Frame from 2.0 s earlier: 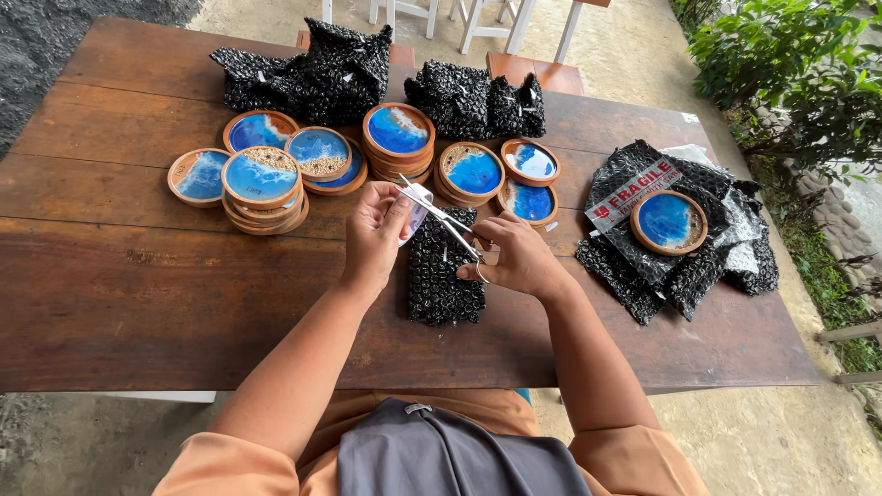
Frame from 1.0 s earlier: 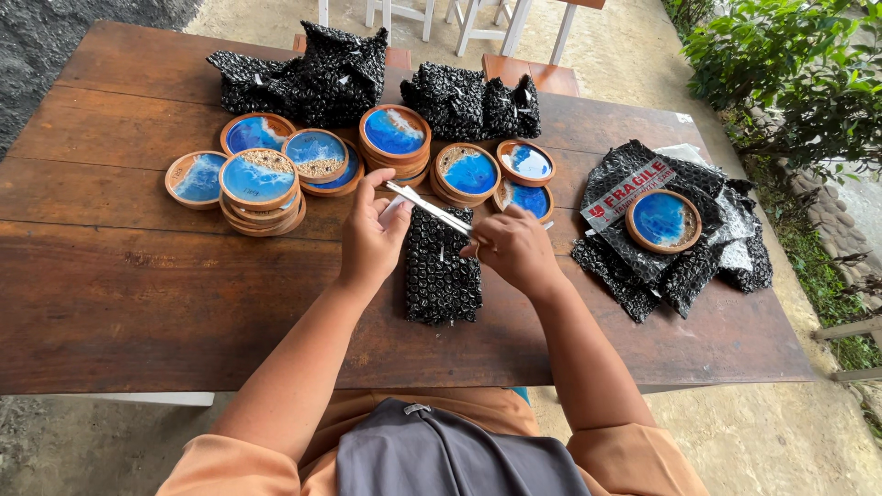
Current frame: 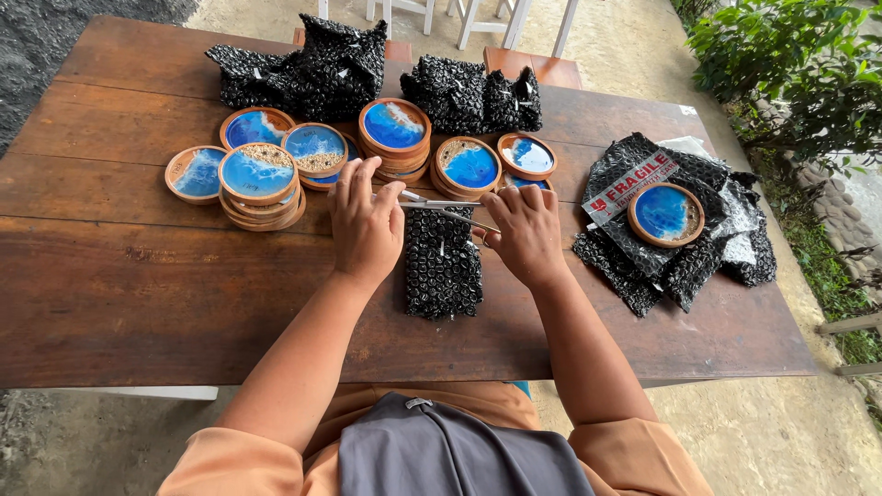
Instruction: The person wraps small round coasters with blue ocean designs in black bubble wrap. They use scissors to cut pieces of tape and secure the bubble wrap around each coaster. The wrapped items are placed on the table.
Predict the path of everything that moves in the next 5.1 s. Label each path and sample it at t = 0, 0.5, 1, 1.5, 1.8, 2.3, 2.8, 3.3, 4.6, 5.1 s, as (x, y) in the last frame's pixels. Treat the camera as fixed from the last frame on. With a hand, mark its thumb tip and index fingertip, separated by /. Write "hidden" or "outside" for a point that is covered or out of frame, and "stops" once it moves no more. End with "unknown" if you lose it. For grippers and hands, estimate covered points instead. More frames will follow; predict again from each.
silver scissors with gold handles: (444, 207) (440, 207) (446, 206) (520, 221) (518, 231) (509, 236) stops
left hand: (393, 198)/(400, 187) (400, 199)/(402, 198) (430, 213)/(427, 214) (438, 233)/(453, 214) (441, 237)/(458, 212) (445, 255)/(458, 212) (452, 248)/(466, 224) (447, 240)/(458, 209) (460, 267)/(460, 243) (475, 278)/(465, 245)
right hand: (477, 231)/(485, 200) (472, 233)/(479, 204) (473, 246)/(487, 193) (526, 274)/(547, 258) (521, 282)/(538, 264) (518, 285)/(521, 259) (473, 226)/(472, 215) (479, 220)/(477, 217) (476, 249)/(474, 224) (485, 246)/(483, 217)

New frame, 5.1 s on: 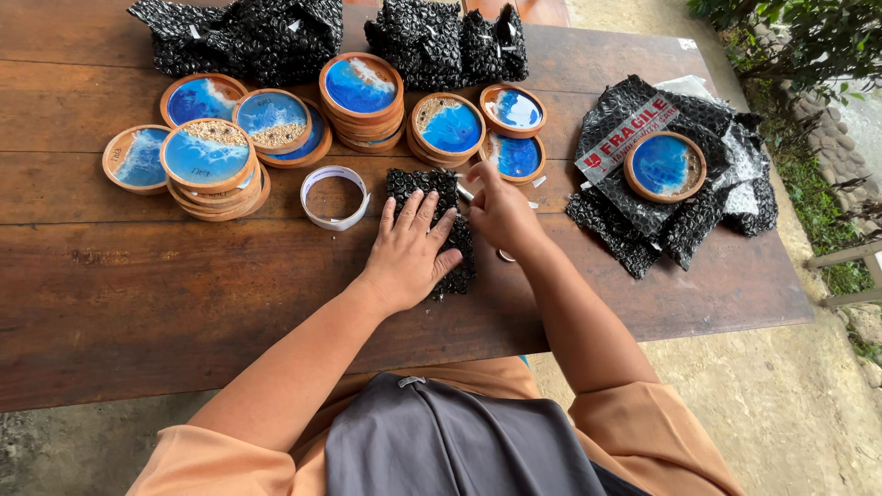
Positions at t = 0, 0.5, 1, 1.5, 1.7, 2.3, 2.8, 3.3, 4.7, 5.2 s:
black bubble-wrapped coaster: (430, 234) (430, 234) (439, 223) (440, 212) (439, 219) (439, 220) (445, 230) (437, 226) (451, 234) (451, 233)
left hand: (464, 252)/(451, 215) (452, 266)/(450, 212) (464, 256)/(442, 211) (439, 221)/(434, 170) (420, 202)/(403, 183) (430, 210)/(434, 198) (437, 220)/(449, 205) (437, 212)/(442, 201) (443, 231)/(446, 199) (442, 228)/(442, 192)
right hand: (473, 213)/(469, 181) (468, 210)/(468, 205) (444, 210)/(473, 168) (452, 214)/(457, 180) (448, 212)/(469, 166) (445, 214)/(450, 175) (445, 202)/(456, 167) (455, 220)/(462, 210) (453, 209)/(445, 203) (450, 205)/(444, 198)

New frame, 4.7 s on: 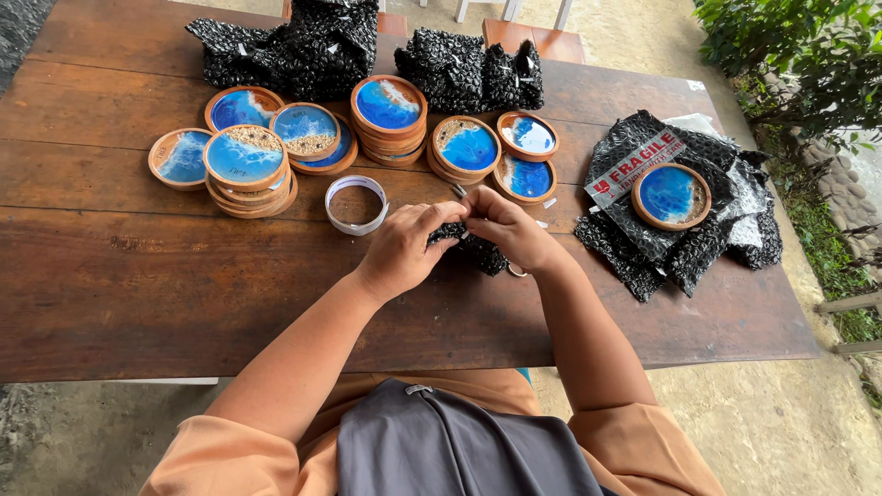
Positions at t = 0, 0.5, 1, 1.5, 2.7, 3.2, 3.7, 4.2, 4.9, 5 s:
black bubble-wrapped coaster: (464, 242) (465, 241) (456, 229) (449, 242) (444, 254) (445, 255) (442, 253) (452, 253) (449, 238) (451, 243)
left hand: (457, 242)/(462, 210) (456, 238)/(459, 204) (447, 210)/(402, 147) (451, 212)/(444, 201) (444, 218)/(442, 186) (439, 219)/(445, 201) (429, 218)/(438, 204) (436, 214)/(433, 207) (427, 213)/(421, 206) (429, 216)/(425, 210)
right hand: (467, 222)/(460, 215) (465, 217)/(460, 211) (467, 227)/(473, 212) (467, 218)/(462, 187) (461, 228)/(450, 206) (464, 224)/(456, 178) (457, 214)/(463, 194) (459, 210)/(455, 193) (453, 253)/(441, 225) (453, 265)/(448, 240)

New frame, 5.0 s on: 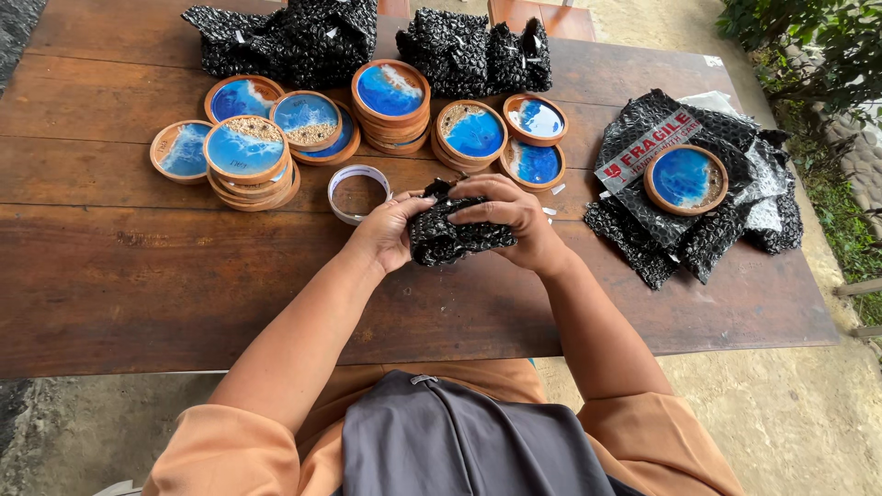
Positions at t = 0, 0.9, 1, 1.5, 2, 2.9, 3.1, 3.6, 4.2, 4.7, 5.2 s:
silver scissors with gold handles: (504, 217) (504, 217) (504, 217) (504, 217) (504, 217) (504, 217) (504, 217) (504, 217) (499, 213) (490, 191) (423, 173)
white tape roll: (358, 194) (358, 194) (358, 194) (358, 194) (358, 194) (358, 194) (353, 189) (401, 166) (419, 195) (413, 188) (413, 189)
black bubble-wrapped coaster: (455, 226) (446, 221) (448, 223) (460, 246) stops
left hand: (433, 199)/(429, 193) (436, 200)/(432, 185) (435, 204)/(432, 185) (446, 212)/(454, 191) (439, 215)/(444, 206) (433, 222)/(425, 227) (408, 193)/(401, 199) (418, 192)/(426, 174) (440, 211)/(451, 182) (431, 202)/(433, 168) (440, 191)/(441, 200)
right hand: (456, 248)/(451, 222) (457, 239)/(466, 228) (466, 244)/(467, 234) (460, 209)/(462, 204) (458, 216)/(462, 208) (462, 213)/(435, 202) (463, 214)/(437, 208) (465, 217)/(436, 212) (515, 241)/(531, 222) (501, 212)/(512, 195) (455, 194)/(445, 182)

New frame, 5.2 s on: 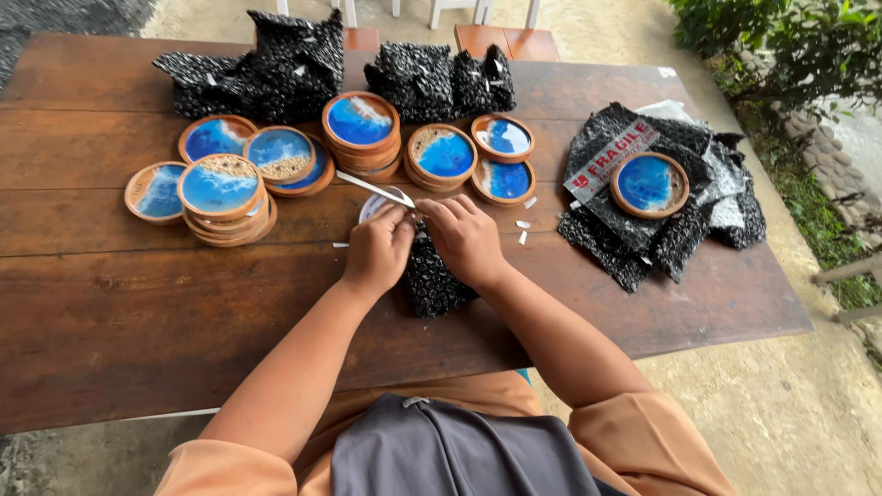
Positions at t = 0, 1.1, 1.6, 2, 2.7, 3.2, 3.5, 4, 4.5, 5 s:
silver scissors with gold handles: (394, 198) (402, 201) (443, 173) (443, 169) (446, 176) (433, 199) (436, 194) (414, 197) (412, 202) (416, 204)
white tape roll: (386, 215) (384, 212) (382, 211) (388, 210) (400, 191) (391, 196) (390, 199) (383, 195) stops
left hand: (413, 215)/(415, 223) (403, 208)/(408, 224) (397, 208)/(413, 215) (394, 210)/(409, 197) (398, 207)/(397, 182) (407, 220)/(405, 192) (407, 220)/(404, 200) (386, 208)/(377, 189) stops
right hand: (428, 216)/(417, 205) (413, 242)/(413, 200) (431, 220)/(436, 195) (430, 225)/(442, 207) (448, 234)/(455, 205) (425, 245)/(419, 202) (426, 244)/(419, 208) (439, 249)/(441, 196) (440, 253)/(442, 203) (444, 243)/(465, 229)

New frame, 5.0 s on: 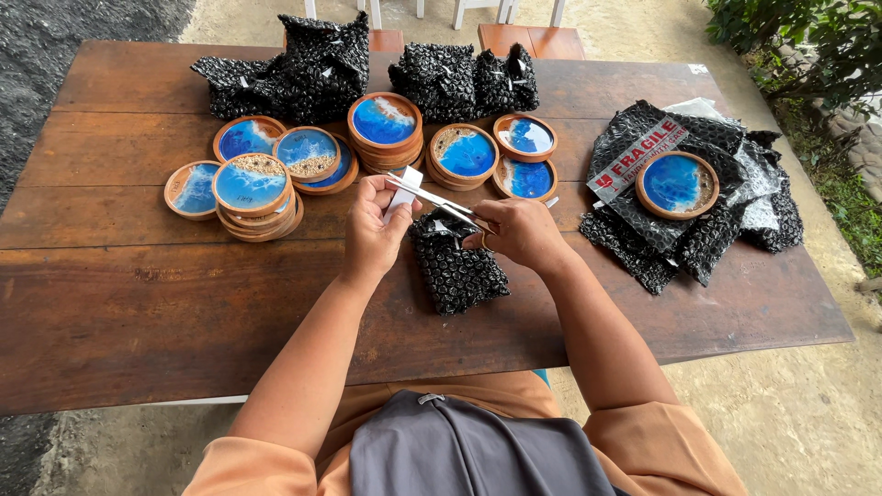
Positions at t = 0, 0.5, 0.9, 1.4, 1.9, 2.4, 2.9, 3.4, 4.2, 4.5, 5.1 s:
silver scissors with gold handles: (438, 203) (446, 184) (444, 189) (442, 206) (441, 206) (433, 218) (468, 180) (588, 172) (574, 193) stops
white tape roll: (404, 194) (375, 189) (383, 203) stops
left hand: (408, 208)/(399, 186) (396, 209)/(397, 192) (383, 191)/(386, 189) (405, 206)/(417, 198) (399, 202)/(415, 206) (388, 201)/(401, 217) (370, 191)/(386, 192) (409, 211)/(428, 186) (415, 216)/(439, 186) (428, 222)/(453, 196) (425, 222)/(439, 177)
right hand: (465, 242)/(486, 228) (469, 231)/(486, 205) (479, 216)/(493, 185) (479, 220)/(484, 193) (476, 222)/(483, 193) (468, 240)/(472, 207) (502, 223)/(503, 185) (574, 201)/(600, 206) (505, 194)/(514, 181) (452, 207)/(460, 199) (477, 201)/(472, 199)

